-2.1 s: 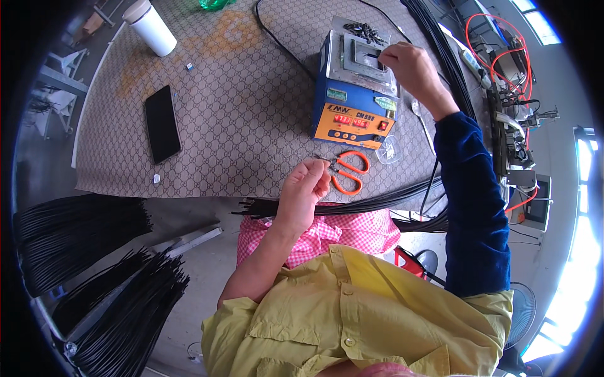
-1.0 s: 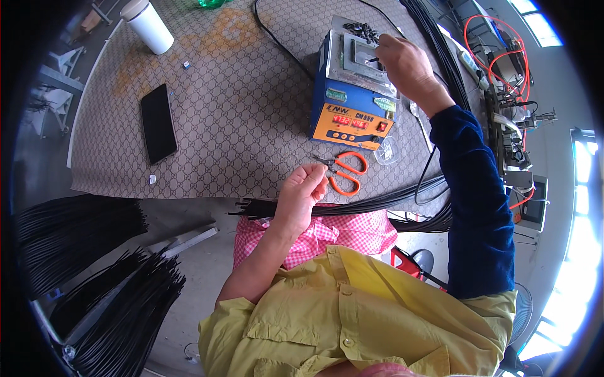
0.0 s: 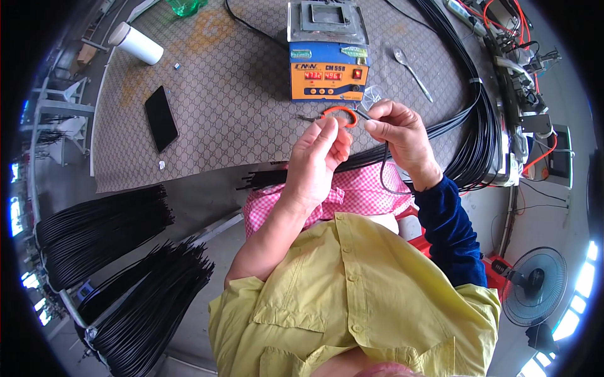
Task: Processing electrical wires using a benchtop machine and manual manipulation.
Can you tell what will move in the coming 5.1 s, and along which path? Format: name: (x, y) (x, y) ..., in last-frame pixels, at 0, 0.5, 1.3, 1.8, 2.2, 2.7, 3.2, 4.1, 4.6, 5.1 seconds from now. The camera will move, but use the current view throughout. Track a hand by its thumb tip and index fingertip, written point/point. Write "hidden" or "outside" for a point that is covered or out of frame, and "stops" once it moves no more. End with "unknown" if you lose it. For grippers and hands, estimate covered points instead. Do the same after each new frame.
black cable: (382, 170) (384, 178) (386, 182) (383, 183) (383, 187) (386, 189) (385, 176) (418, 120) (419, 118) (409, 112)
left hand: (327, 121)/(344, 123) (340, 126)/(356, 139) (340, 123)/(355, 137) (338, 124)/(356, 134) (337, 127)/(356, 132) (332, 123)/(347, 130) (324, 115)/(339, 120) (303, 135)/(313, 136) stops
right hand: (370, 123)/(372, 117) (370, 143)/(372, 136) (371, 149)/(371, 145) (373, 145)/(370, 141) (375, 140)/(369, 143) (373, 135)/(367, 139) (364, 124)/(357, 123) (349, 16)/(350, 14) (348, 16)/(349, 15) (350, 9)/(353, 9)

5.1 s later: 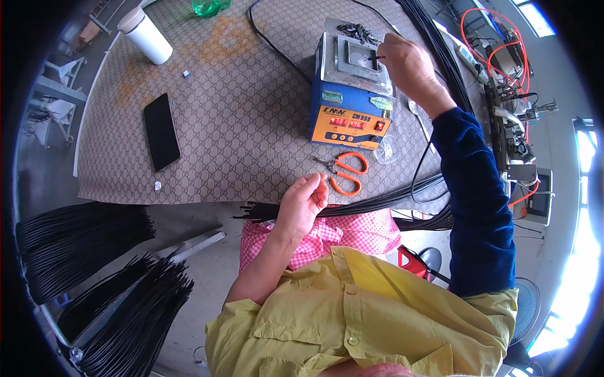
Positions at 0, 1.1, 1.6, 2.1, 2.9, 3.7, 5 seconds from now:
black cable: (419, 167) (424, 174) (440, 220) (451, 247) (441, 254) hidden hidden
left hand: (313, 176)/(322, 177) (321, 182)/(329, 184) (350, 202)/(355, 204) (366, 217)/(372, 217) (370, 222)/(375, 221) (341, 225)/(344, 226) (268, 263)/(282, 258)
right hand: (384, 54)/(386, 55) (418, 107)/(417, 102) (450, 182)/(454, 174) (461, 208)/(457, 205) (447, 216)/(440, 217) (404, 203)/(408, 196) (357, 254)/(353, 260)

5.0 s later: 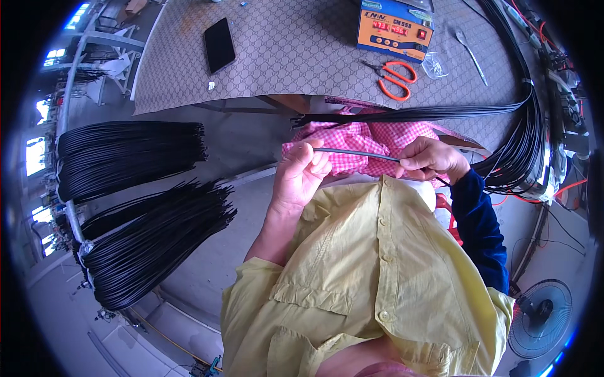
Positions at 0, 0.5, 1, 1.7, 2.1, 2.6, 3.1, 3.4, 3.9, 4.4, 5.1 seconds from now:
black cable: (368, 155) (364, 143) (373, 142) (401, 151) (399, 153) (386, 125) (385, 128) (389, 128) (389, 130) (390, 126) (402, 134)
left hand: (303, 144)/(319, 140) (343, 133)/(349, 128) (348, 110)/(360, 115) (366, 120)/(372, 115) (366, 112)/(378, 107) (368, 117)/(373, 114) (365, 118)/(373, 114) (362, 111)/(376, 117) (359, 108)/(376, 117) (364, 111)/(377, 116) (364, 107)/(382, 115)
right hand: (403, 163)/(399, 174) (370, 152)/(374, 148) (385, 146)/(383, 156) (397, 137)/(398, 150) (396, 129)/(393, 135) (395, 135)/(398, 136) (392, 137)/(395, 141) (395, 136)/(397, 139) (395, 137)/(396, 139) (397, 134)/(396, 135) (411, 131)/(401, 140)

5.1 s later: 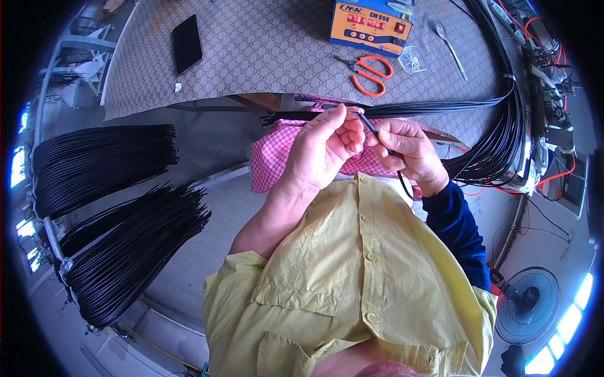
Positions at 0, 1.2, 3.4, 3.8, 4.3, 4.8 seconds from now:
black cable: (376, 134) (377, 132) (424, 126) (461, 140) (466, 134) (431, 64)
left hand: (335, 107)/(354, 114) (336, 106)/(358, 113) (349, 112)/(354, 97) (340, 112)/(344, 103) (337, 115)/(340, 107) (336, 117)/(340, 110)
right hand: (385, 130)/(374, 140) (387, 129)/(375, 138) (420, 103)/(409, 104) (437, 75)/(437, 73) (434, 70)/(436, 72) (442, 66)/(442, 66)

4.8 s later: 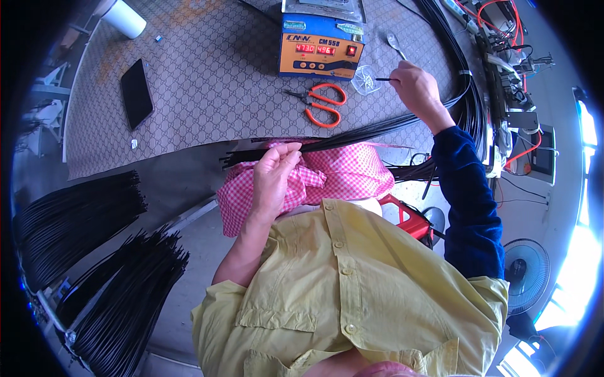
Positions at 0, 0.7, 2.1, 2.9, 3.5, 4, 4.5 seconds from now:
black cable: (385, 79) (390, 71) (417, 88) (421, 85) (431, 92) stops
right hand: (396, 80)/(396, 79) (403, 71)/(404, 70) outside outside outside outside outside

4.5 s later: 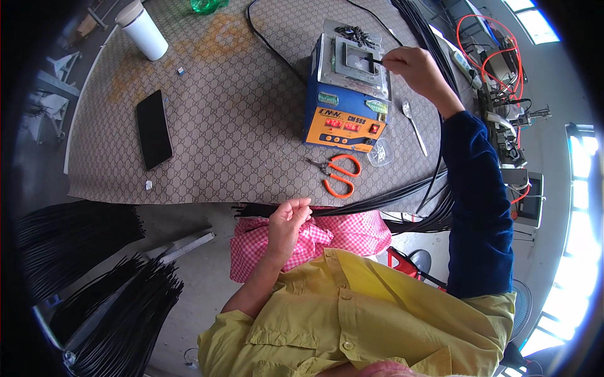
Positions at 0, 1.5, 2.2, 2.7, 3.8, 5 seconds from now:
black cable: (436, 170) (425, 159) (373, 219) (349, 240) (322, 250) (320, 249)
orange-handled scissors: (336, 172) (336, 172) (336, 172) (336, 172) (347, 221) (339, 222)
left hand: (307, 208)/(309, 200) (306, 208)/(308, 201) (323, 192)/(328, 181) (322, 195)/(328, 185) (300, 201)/(304, 186) (303, 203)/(305, 193)
right hand: (386, 61)/(386, 60) (393, 74)/(390, 69) (357, 177)/(364, 168) (334, 206)/(334, 202) (332, 227)/(325, 221) (323, 225)/(330, 222)

